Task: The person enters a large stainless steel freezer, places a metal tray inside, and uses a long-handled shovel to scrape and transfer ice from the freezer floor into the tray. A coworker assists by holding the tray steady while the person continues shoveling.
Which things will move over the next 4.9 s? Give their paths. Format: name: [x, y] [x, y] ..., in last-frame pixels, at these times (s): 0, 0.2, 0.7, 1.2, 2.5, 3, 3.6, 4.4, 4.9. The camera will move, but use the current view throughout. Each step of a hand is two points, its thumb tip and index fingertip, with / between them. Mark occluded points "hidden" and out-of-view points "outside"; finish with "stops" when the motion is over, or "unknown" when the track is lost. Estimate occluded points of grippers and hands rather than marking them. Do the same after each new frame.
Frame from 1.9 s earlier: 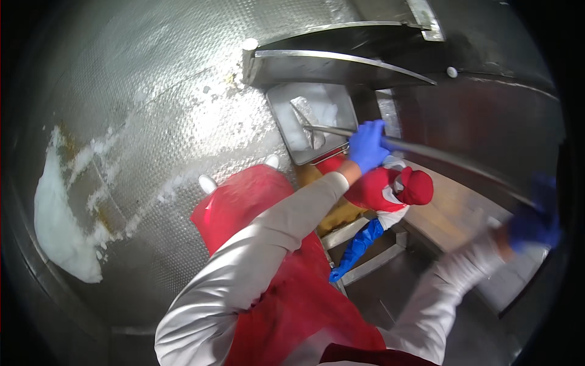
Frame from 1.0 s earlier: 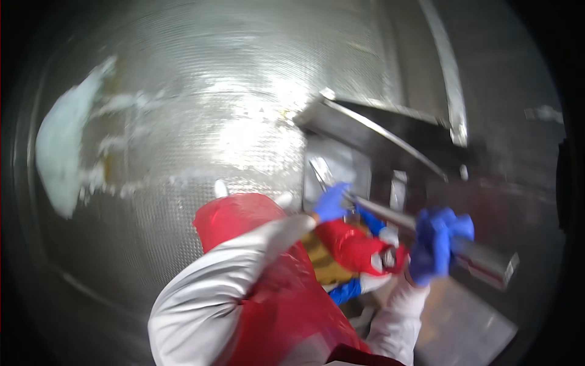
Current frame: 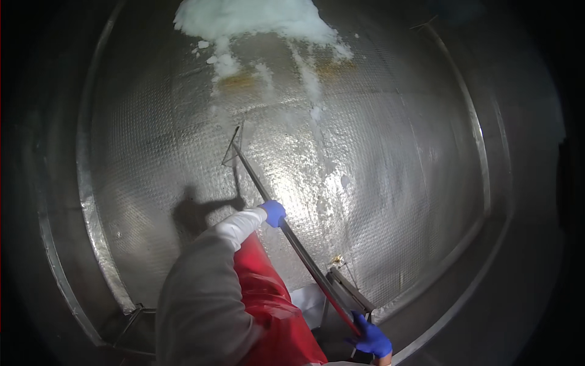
long-handled steel shovel: [274, 213] [270, 186] [308, 177] [359, 97] outside outside [346, 21] [355, 21] [364, 3]
left hand: [277, 222]/[277, 220] [277, 201]/[273, 196] [301, 175]/[301, 180] [338, 103]/[339, 107] outside unknown
right hand: [344, 339]/[353, 320] [354, 313]/[360, 300] [396, 255]/[403, 250] [445, 142]/[448, 137] [418, 42]/[417, 44] outside [390, 58]/[393, 60] [405, 61]/[405, 63] [410, 60]/[411, 62]

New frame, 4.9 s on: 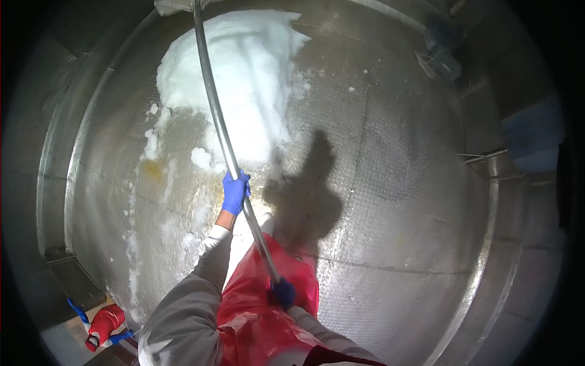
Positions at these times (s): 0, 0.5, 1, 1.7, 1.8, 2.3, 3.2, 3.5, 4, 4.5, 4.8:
long-handled steel shovel: [226, 146] [261, 18] [253, 148] [253, 168] [260, 178] [251, 238] [212, 257] [233, 263] [191, 304] [147, 333] [130, 322]
heap of white crushed ice: [249, 96] [249, 96] [236, 115] [244, 122] [249, 133] [261, 181] [257, 226] [257, 226] [243, 256] [191, 300] [172, 300]
right hand: [273, 280]/[278, 281] [252, 95]/[267, 99] [275, 238]/[279, 238] [253, 260]/[259, 262] [257, 275]/[264, 275] [237, 327]/[246, 326] [174, 328]/[179, 329] [183, 311]/[187, 312] [150, 326]/[155, 327] [117, 355]/[121, 356] [97, 346]/[104, 347]

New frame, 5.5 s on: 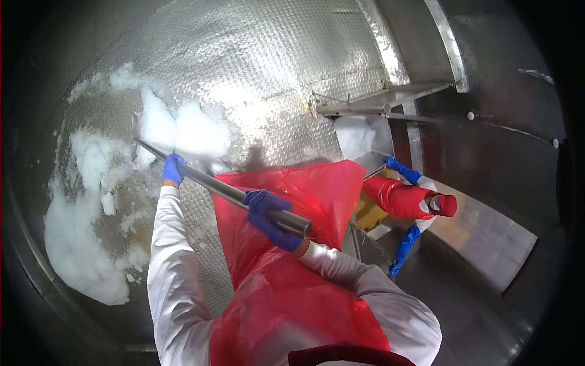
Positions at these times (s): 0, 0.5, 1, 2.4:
long-handled steel shovel: [186, 170] [269, 179] [275, 193] [422, 196]
heap of white crushed ice: [185, 128] [218, 137] [249, 145] [373, 160]
left hand: [176, 156]/[178, 158] [239, 163]/[243, 164] [246, 175]/[248, 178] [386, 180]/[388, 181]
right hand: [249, 220]/[256, 215] [360, 209]/[362, 208] [401, 233]/[400, 232] [491, 230]/[491, 228]

